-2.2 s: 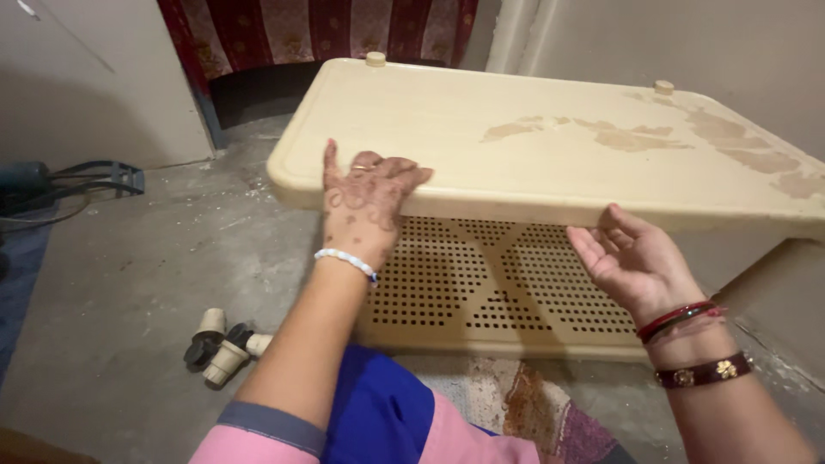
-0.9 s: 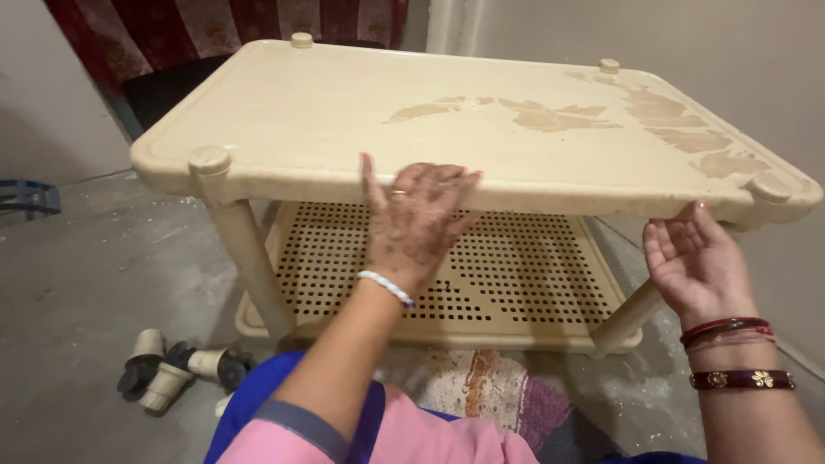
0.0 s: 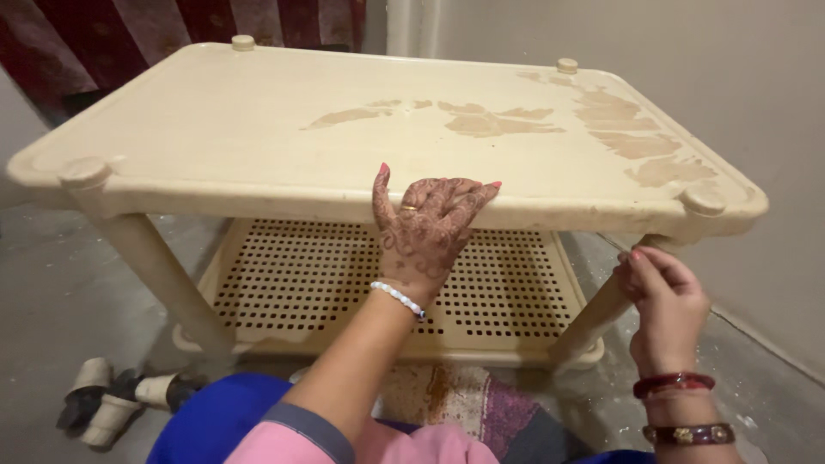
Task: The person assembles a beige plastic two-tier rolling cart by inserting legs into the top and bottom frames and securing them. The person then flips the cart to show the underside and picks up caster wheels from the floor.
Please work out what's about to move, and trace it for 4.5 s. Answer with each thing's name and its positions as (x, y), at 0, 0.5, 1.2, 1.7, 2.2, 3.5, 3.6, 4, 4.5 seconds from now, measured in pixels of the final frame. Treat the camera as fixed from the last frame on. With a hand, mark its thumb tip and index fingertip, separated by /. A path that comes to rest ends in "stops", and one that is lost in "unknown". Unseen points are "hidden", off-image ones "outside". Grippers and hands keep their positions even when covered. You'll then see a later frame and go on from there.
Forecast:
beige plastic two-tier cart: (393, 178) (412, 181) (483, 183) (478, 184) (493, 183) (476, 180) (477, 180) (470, 182) (479, 181)
left hand: (470, 204)/(494, 182) (469, 209)/(502, 184) (682, 257)/(689, 196) (766, 241)/(743, 182) (753, 236)/(737, 179) (784, 191)/(751, 164) (785, 190)/(763, 160) (755, 192)/(738, 180) (713, 248)/(716, 232)
right hand: (635, 253)/(637, 245) (620, 270)/(638, 261) (630, 272)/(644, 240) (639, 265)/(628, 230) (646, 257)/(648, 218) (640, 271)/(619, 241) (642, 272)/(620, 241) (636, 276)/(629, 249) (708, 279)/(701, 262)

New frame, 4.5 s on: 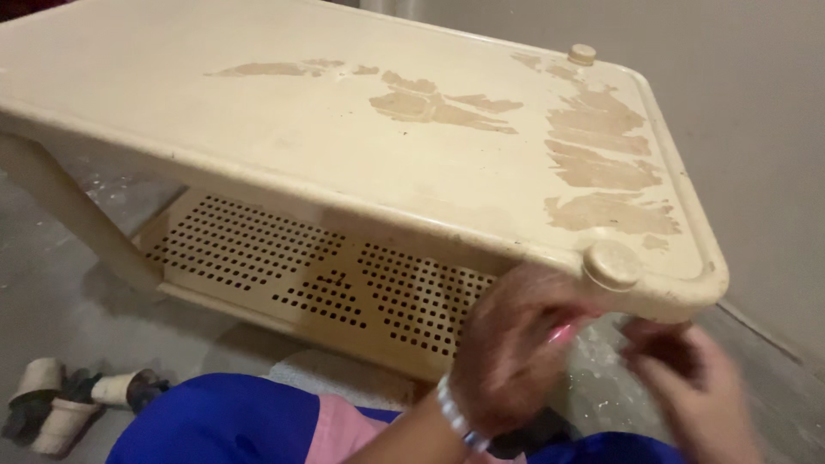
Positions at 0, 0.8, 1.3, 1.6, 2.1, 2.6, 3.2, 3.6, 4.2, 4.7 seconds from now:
left hand: (571, 328)/(581, 308) (596, 352)/(575, 274) (625, 304)/(605, 258) (616, 302)/(617, 274) (618, 333)/(602, 268) (612, 322)/(607, 301) (574, 376)/(548, 341) (797, 247)/(728, 194) (702, 250)/(687, 215) (694, 251)/(682, 229)
right hand: (642, 360)/(645, 335) (585, 237)/(548, 173) (577, 209)/(577, 218) (598, 210)/(587, 246) (572, 233)/(577, 245) (610, 232)/(586, 243) (585, 348)/(592, 312) (557, 335)/(547, 276) (534, 347)/(549, 299) (553, 333)/(558, 292)

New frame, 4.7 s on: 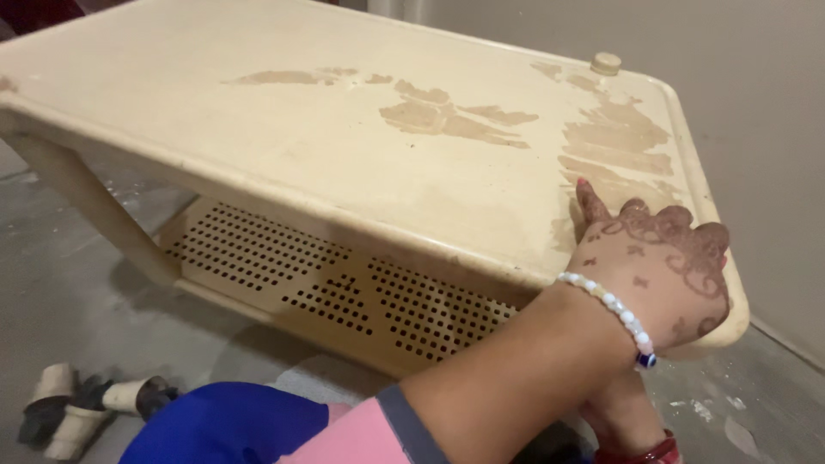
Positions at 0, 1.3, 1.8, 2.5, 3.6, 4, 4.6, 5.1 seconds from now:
beige plastic two-tier cart: (371, 178) (370, 185) (370, 183) (348, 199) (345, 186) (352, 188) (343, 193) (344, 193)
left hand: (703, 284)/(694, 257) (792, 260)/(761, 212) (583, 244)/(575, 177) (612, 400)/(542, 299) (608, 330)/(612, 259) (625, 376)/(615, 286) (641, 361)/(620, 305) (642, 345)/(619, 294)
right hand: (554, 354)/(563, 310) (551, 392)/(578, 332) (602, 223)/(606, 248) (535, 260)/(533, 222) (509, 255)/(531, 184) (628, 183)/(642, 226) (661, 163)/(670, 263) (685, 145)/(710, 244)

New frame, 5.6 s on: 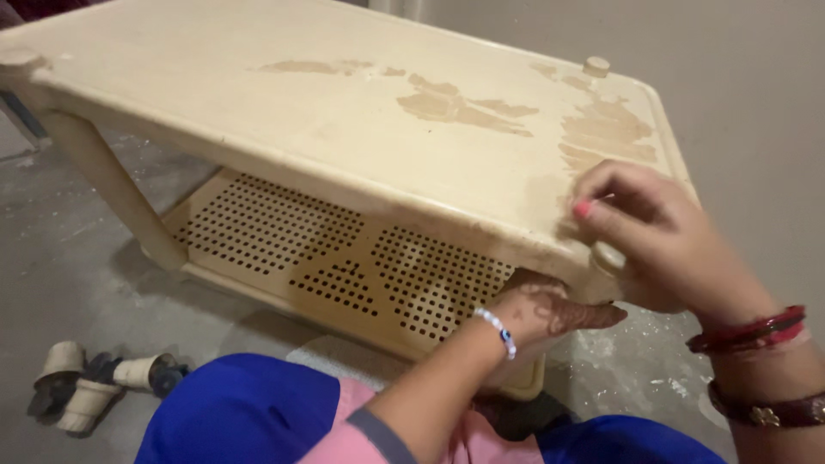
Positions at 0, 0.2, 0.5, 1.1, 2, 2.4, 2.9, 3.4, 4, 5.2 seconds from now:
beige plastic two-tier cart: (384, 170) (385, 172) (381, 170) (385, 170) (383, 186) (382, 183) (376, 200) (363, 166) (373, 134) (392, 103)
left hand: (625, 308)/(617, 259) (632, 306)/(626, 252) (609, 332)/(632, 281) (624, 309)/(615, 265) (573, 346)/(557, 293) (554, 349)/(546, 311) (524, 347)/(519, 317) (509, 371)/(488, 320) (510, 336)/(496, 298) (480, 333)/(498, 277)
right hand: (577, 204)/(581, 206) (533, 247)/(538, 199) (547, 229)/(533, 186) (546, 232)/(540, 203) (594, 342)/(604, 323) (552, 331)/(578, 299) (548, 315)/(573, 296) (570, 220)/(588, 223) (520, 255)/(541, 244) (552, 185)/(567, 188)

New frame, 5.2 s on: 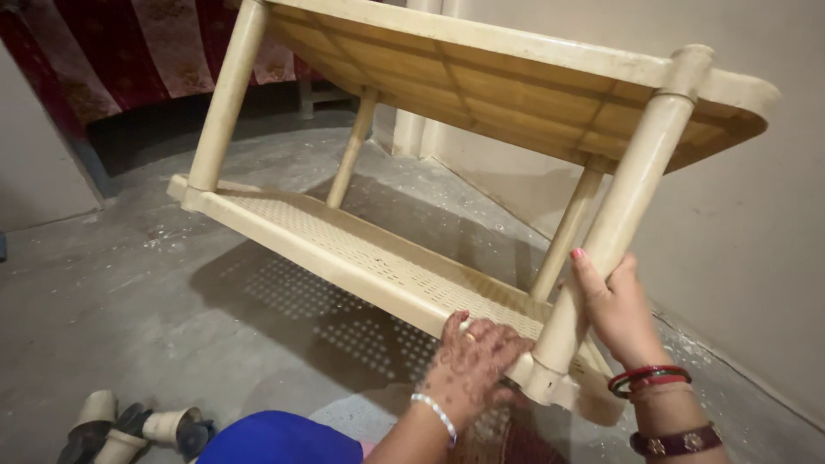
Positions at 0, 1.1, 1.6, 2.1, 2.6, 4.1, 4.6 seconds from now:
beige plastic two-tier cart: (432, 180) (466, 163) (467, 163) (478, 167) (486, 181) (504, 204) (482, 207)
left hand: (514, 398)/(529, 341) (545, 322)/(570, 282) (555, 328)/(573, 283) (554, 295)/(565, 250) (591, 259)/(577, 207) (654, 233)/(622, 193) (695, 245)/(644, 219)
right hand: (578, 255)/(591, 257) (593, 262)/(638, 228) (607, 358)/(636, 285) (605, 321)/(632, 273) (636, 280)/(648, 259) (715, 253)/(721, 245) (750, 261)/(750, 256)

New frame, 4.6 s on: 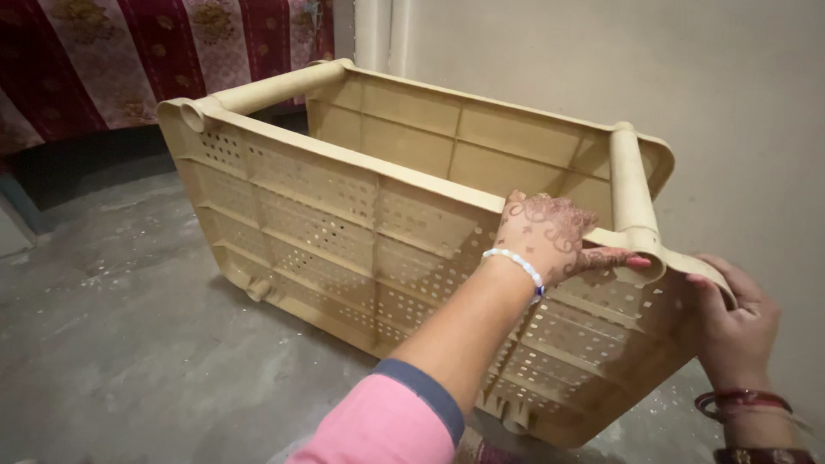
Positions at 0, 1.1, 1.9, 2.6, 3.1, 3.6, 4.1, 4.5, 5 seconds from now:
beige plastic two-tier cart: (419, 232) (350, 247) (355, 246) (355, 235) (355, 236) (367, 237) stops
left hand: (635, 266)/(586, 236) (632, 260)/(551, 247) (519, 248)/(476, 227) (487, 238)/(465, 224) (408, 294)/(421, 227) (320, 351)/(321, 318) (178, 351)/(181, 325) (47, 345)/(49, 323) outside
right hand: (695, 274)/(696, 267) (663, 243)/(652, 241) (662, 255)/(676, 248) (654, 256)/(669, 242) (578, 341)/(624, 331) (440, 364)/(461, 344) (277, 369)/(280, 361) (137, 381)/(141, 378) outside

